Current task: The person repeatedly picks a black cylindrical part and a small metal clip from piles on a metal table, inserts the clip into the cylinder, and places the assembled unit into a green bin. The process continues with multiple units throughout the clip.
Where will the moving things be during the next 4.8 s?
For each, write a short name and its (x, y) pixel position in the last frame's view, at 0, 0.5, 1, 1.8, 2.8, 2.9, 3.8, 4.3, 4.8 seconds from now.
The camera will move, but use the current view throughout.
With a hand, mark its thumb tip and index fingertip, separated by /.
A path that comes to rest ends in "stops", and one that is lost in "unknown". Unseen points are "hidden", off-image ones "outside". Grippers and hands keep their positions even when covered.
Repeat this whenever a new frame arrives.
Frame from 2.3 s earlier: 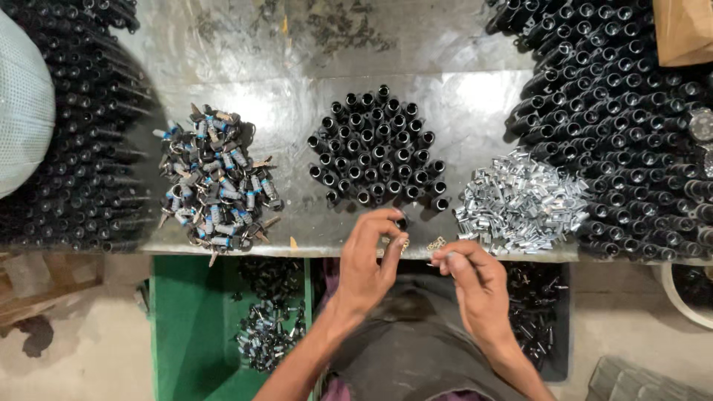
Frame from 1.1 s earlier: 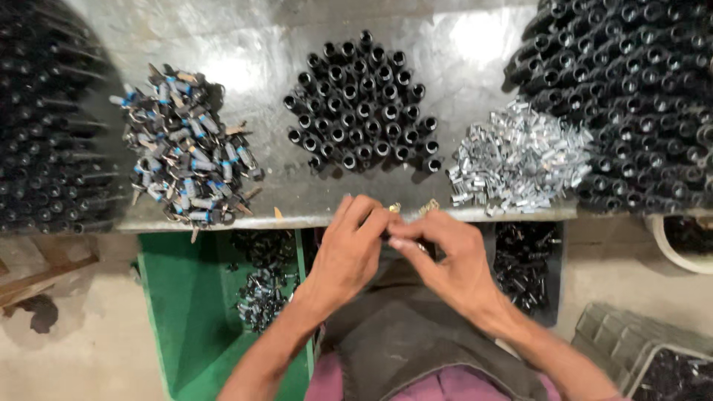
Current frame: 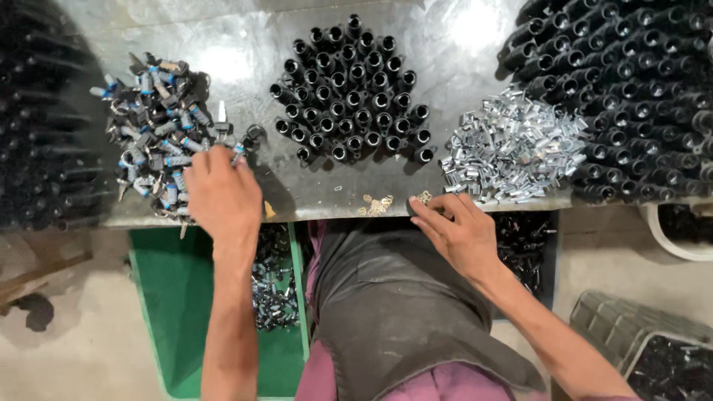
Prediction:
black cylindrical lock housing: (340, 154) (340, 154) (340, 154) (340, 154) (340, 154) (340, 154) (343, 186) (355, 227) (374, 227)
grey lock core with key: (238, 151) (317, 214) (387, 228) hidden (390, 247) (389, 248) (441, 223) (399, 223) (404, 236)
left hand: (243, 160)/(225, 156) (311, 202)/(325, 198) (390, 233)/(388, 221) (409, 196)/(419, 175) (393, 253)/(393, 240) (393, 257)/(389, 240) (360, 185)/(342, 173) (372, 231)/(360, 211) (371, 226)/(383, 207)
right hand: (413, 220)/(409, 199) (408, 203)/(421, 198) (402, 221)/(404, 212) (393, 253)/(393, 248) (398, 249)/(411, 246) (400, 250)/(413, 246) (444, 222)/(420, 217) (409, 233)/(389, 217) (391, 236)/(392, 222)

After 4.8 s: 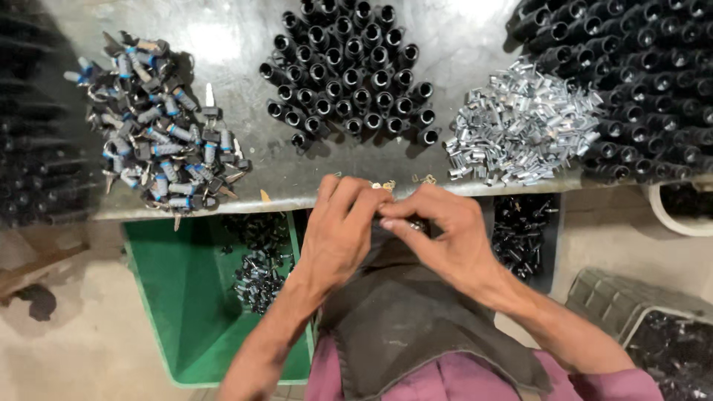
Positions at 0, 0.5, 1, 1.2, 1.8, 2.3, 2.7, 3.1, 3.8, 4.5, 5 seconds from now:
black cylindrical lock housing: (378, 216) (396, 211) hidden hidden hidden hidden hidden hidden hidden hidden hidden
grey lock core with key: (408, 224) (417, 203) hidden hidden hidden hidden hidden hidden hidden hidden hidden
black cylindrical lock housing: (353, 128) (353, 128) (353, 128) (353, 128) (353, 128) (353, 144) (370, 201) (401, 213) hidden hidden hidden
grey lock core with key: (226, 145) (226, 145) (239, 140) (239, 164) (386, 203) (449, 187) (401, 197) (422, 215) hidden hidden hidden
grey lock core with key: hidden hidden hidden hidden hidden hidden hidden hidden hidden (267, 181) (387, 207)
left hand: (374, 214)/(386, 194) (379, 231)/(386, 169) (247, 144)/(230, 134) (249, 167)/(243, 154) (377, 210)/(382, 201) (371, 148)/(357, 142) (386, 211)/(385, 188) (388, 211)/(403, 189) (214, 168)/(226, 137) (259, 187)/(272, 169) (374, 211)/(385, 201)
right hand: (395, 224)/(395, 210) (393, 204)/(391, 200) (441, 227)/(440, 198) (411, 206)/(412, 185) (402, 205)/(408, 198) (446, 191)/(433, 184) (408, 204)/(396, 182) (405, 211)/(424, 195) (480, 231)/(471, 205) (410, 211)/(413, 202) (408, 195)/(404, 188)

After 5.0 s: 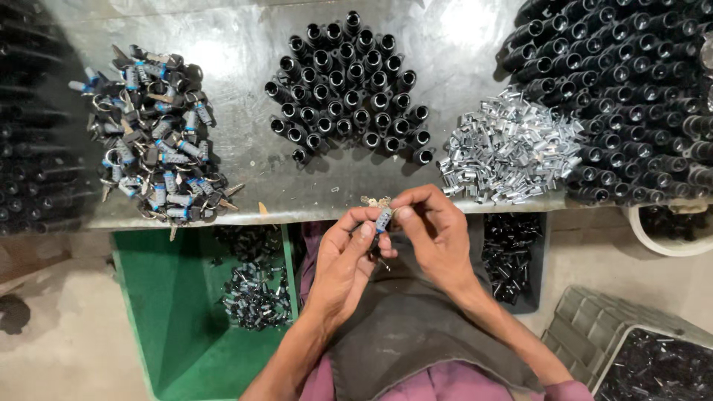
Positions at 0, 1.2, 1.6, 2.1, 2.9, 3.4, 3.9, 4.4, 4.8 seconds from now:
black cylindrical lock housing: (300, 156) (300, 156) (300, 156) (300, 156) (300, 156) (333, 211) (336, 207) (350, 216) (352, 217)
grey lock core with key: (382, 222) (385, 216) (369, 213) (374, 216) (395, 222) (372, 201) (362, 212) (385, 216) (379, 216)
left hand: (369, 226)/(380, 216) (375, 227)/(381, 213) (359, 224)/(369, 210) (369, 230)/(372, 212) (376, 225)/(370, 213) (346, 209)/(338, 193) (336, 214)/(360, 186) (344, 212)/(361, 191) (344, 223)/(354, 191)
right hand: (402, 210)/(399, 204) (411, 208)/(416, 204) (402, 213)/(407, 194) (386, 214)/(396, 206) (396, 216)/(380, 216) (383, 207)/(359, 192) (376, 222)/(370, 208) (368, 220)/(364, 206) (354, 223)/(358, 208)

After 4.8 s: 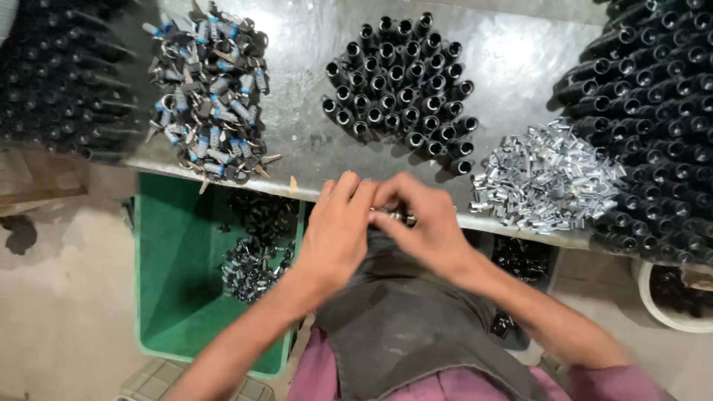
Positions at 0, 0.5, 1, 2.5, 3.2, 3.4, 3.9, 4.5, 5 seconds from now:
black cylindrical lock housing: (360, 129) (360, 129) (360, 129) (360, 129) (377, 178) (377, 206) (408, 226) hidden hidden
grey lock core with key: hidden hidden (278, 137) (401, 214) (435, 214) (413, 211) (422, 237) hidden hidden
grey lock core with key: hidden hidden hidden (306, 137) (306, 137) (306, 137) (306, 137) (304, 145) (360, 212)
left hand: (366, 215)/(383, 187) (256, 32)/(228, 3) (292, 140)/(286, 119) (396, 226)/(397, 204) (376, 183)/(362, 169) (388, 216)/(393, 196) (395, 240)/(418, 218) (300, 156)/(291, 138) (350, 215)/(363, 205)
right hand: (376, 218)/(383, 204) (456, 252)/(457, 227) (439, 231)/(435, 218) (415, 219)/(424, 213) (426, 208)/(413, 203) (421, 222)/(404, 194) (412, 235)/(422, 228) (434, 238)/(442, 212) (432, 230)/(429, 216)

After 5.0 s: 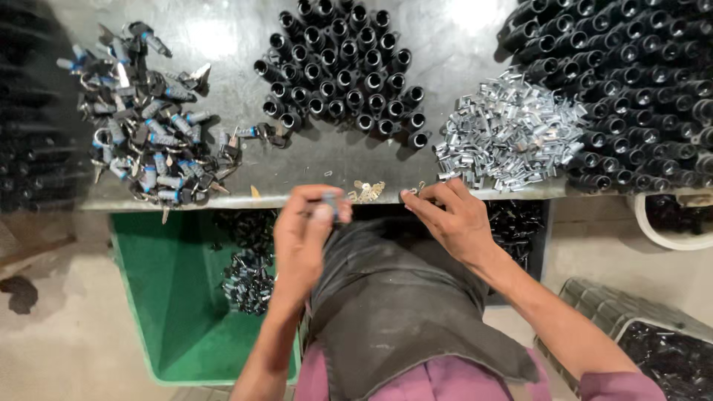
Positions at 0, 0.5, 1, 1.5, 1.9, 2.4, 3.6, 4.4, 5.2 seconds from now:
black cylindrical lock housing: (385, 128) (385, 128) (388, 128) (368, 203) (382, 207) (433, 247) (406, 249) (385, 228) (377, 246)
grey lock core with key: (328, 207) (394, 195) (464, 180) (395, 199) (400, 216) hidden hidden (410, 228) (406, 250)
left hand: (323, 211)/(334, 198) (383, 199)/(389, 192) (400, 142)/(385, 135) (377, 215)/(384, 196) (366, 216)/(389, 192) (432, 291)/(424, 230) (432, 257)/(400, 226) (396, 222)/(387, 214) (364, 239)/(380, 235)
right hand: (412, 208)/(405, 194) (407, 199)/(414, 192) (457, 184)/(444, 178) (398, 210)/(393, 189) (391, 214)/(400, 203) (447, 222)/(441, 223) (397, 226)/(388, 213) (399, 227)/(397, 219) (399, 259)/(407, 242)

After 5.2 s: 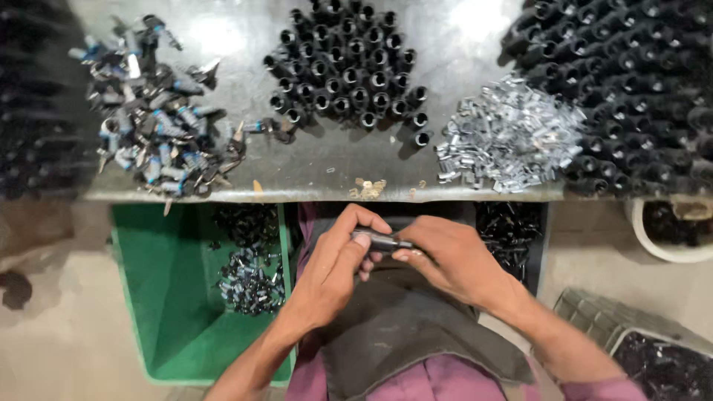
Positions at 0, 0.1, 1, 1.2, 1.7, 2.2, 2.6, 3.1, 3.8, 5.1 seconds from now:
black cylindrical lock housing: (369, 120) (369, 120) (369, 120) (369, 120) (369, 120) (371, 124) (359, 201) (347, 192) (342, 202) (349, 213)
grey lock core with key: (258, 127) (258, 127) (249, 138) (232, 179) (378, 203) (455, 185) (396, 195) (374, 205) (370, 200) (377, 209)
small brass clip: hidden hidden hidden hidden (385, 202) hidden hidden hidden (351, 220) (388, 205)
left hand: (364, 235)/(380, 232) (363, 223)/(378, 229) (249, 145)/(242, 130) (249, 179)/(239, 173) (364, 201)/(375, 197) (383, 134)/(371, 127) (379, 204)/(367, 187) (345, 198)/(369, 177) (369, 207)/(373, 191) (372, 215)/(379, 199)
right hand: (398, 257)/(406, 241) (391, 255)/(404, 242) (411, 216)/(407, 198) (413, 205)/(413, 196) (391, 208)/(400, 201) (453, 190)/(442, 182) (407, 206)/(396, 187) (386, 217)/(380, 202) (382, 218)/(395, 192) (396, 209)/(403, 198)

